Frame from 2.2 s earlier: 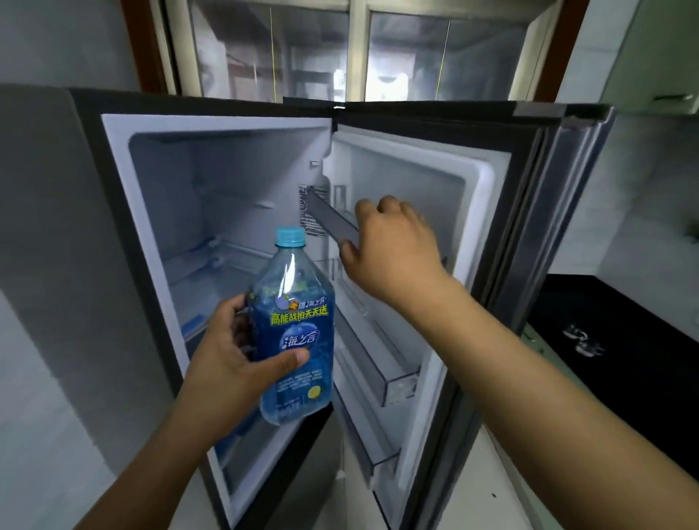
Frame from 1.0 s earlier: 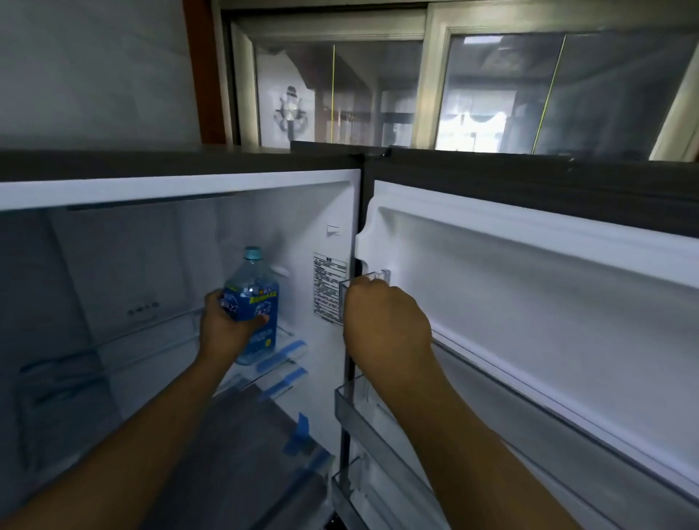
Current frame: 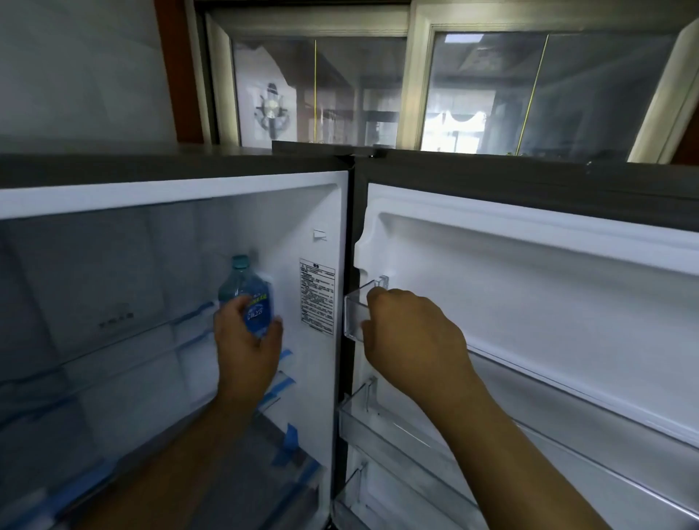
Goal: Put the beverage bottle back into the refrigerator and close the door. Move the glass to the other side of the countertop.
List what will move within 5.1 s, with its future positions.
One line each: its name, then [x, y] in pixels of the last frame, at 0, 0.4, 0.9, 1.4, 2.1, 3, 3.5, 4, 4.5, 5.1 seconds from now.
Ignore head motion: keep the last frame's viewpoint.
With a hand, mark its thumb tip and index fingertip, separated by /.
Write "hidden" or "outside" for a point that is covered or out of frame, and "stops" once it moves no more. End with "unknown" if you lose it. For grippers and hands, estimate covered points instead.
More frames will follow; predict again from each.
dark gray refrigerator door: [519, 350] [595, 404] [540, 517] outside hidden outside outside hidden hidden hidden
left hand: [277, 319]/[255, 300] [463, 339]/[454, 326] [453, 411]/[414, 375] outside unknown
right hand: [373, 318]/[372, 312] [444, 362]/[457, 330] outside unknown

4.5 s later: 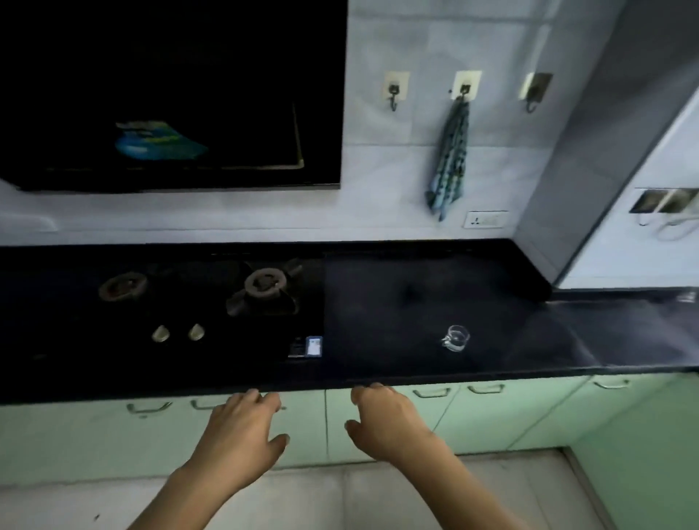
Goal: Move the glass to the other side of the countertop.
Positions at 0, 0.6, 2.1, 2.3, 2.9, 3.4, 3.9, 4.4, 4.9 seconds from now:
small clear glass cup with handle: [457, 339] [457, 339] [457, 333] [455, 329] [439, 319] [384, 315] [242, 347] [61, 377] outside
left hand: [296, 426]/[285, 399] [419, 344]/[415, 329] [408, 329]/[405, 323] [415, 324]/[412, 322] [436, 329]/[434, 318] [389, 327]/[380, 315] [248, 366]/[242, 349] [62, 393]/[61, 378] outside
right hand: [351, 417]/[357, 399] [453, 350]/[459, 356] [445, 337]/[442, 335] [447, 335]/[444, 334] [440, 325]/[439, 326] [392, 323]/[390, 326] [251, 360]/[249, 366] [71, 389]/[67, 396] outside

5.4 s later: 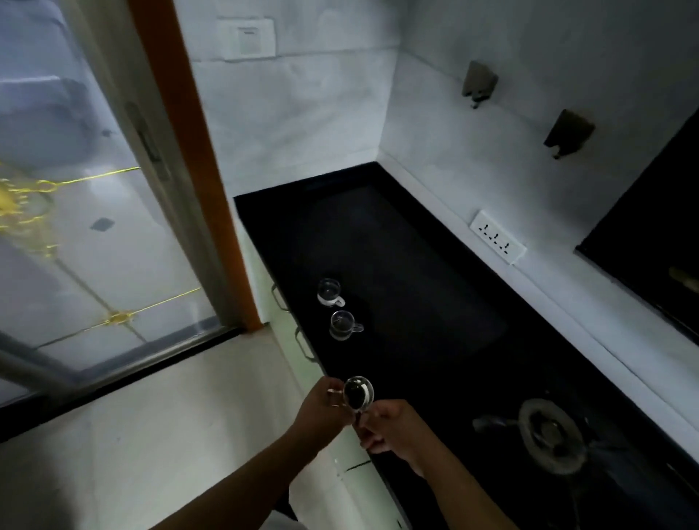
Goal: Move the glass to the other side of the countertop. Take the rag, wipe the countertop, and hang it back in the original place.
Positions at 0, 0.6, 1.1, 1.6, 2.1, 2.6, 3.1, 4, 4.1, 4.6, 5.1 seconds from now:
small clear glass cup with handle: [357, 394] [354, 358] [351, 355] [351, 351] [351, 351] [351, 351] hidden hidden hidden hidden hidden
left hand: [353, 419]/[346, 393] [346, 369]/[342, 359] [348, 365]/[348, 361] [333, 363]/[332, 351] [388, 382]/[395, 359] outside outside unknown
right hand: [366, 420]/[358, 429] [364, 372]/[357, 377] [364, 368]/[358, 372] [372, 358]/[378, 360] [423, 410]/[433, 395] outside outside unknown

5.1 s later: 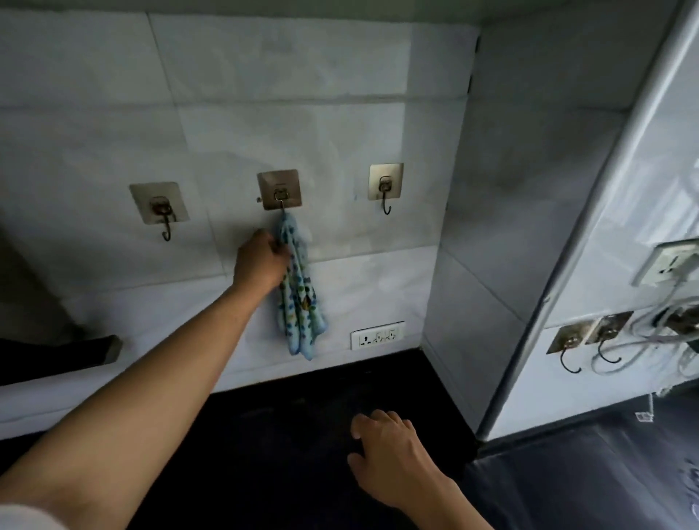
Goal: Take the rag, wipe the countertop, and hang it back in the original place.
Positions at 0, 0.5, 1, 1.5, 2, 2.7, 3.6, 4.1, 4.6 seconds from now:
light blue dotted rag: [298, 290] [262, 210] [315, 482] outside [429, 529] [343, 470] [456, 502] outside outside
left hand: [287, 246]/[277, 251] [235, 137]/[239, 146] [304, 436]/[301, 443] outside outside outside outside outside outside
right hand: [352, 451]/[355, 429] [356, 437]/[359, 419] [318, 493]/[309, 481] outside [438, 516]/[461, 513] [319, 498]/[313, 479] [410, 525]/[418, 499] outside outside/[370, 526]

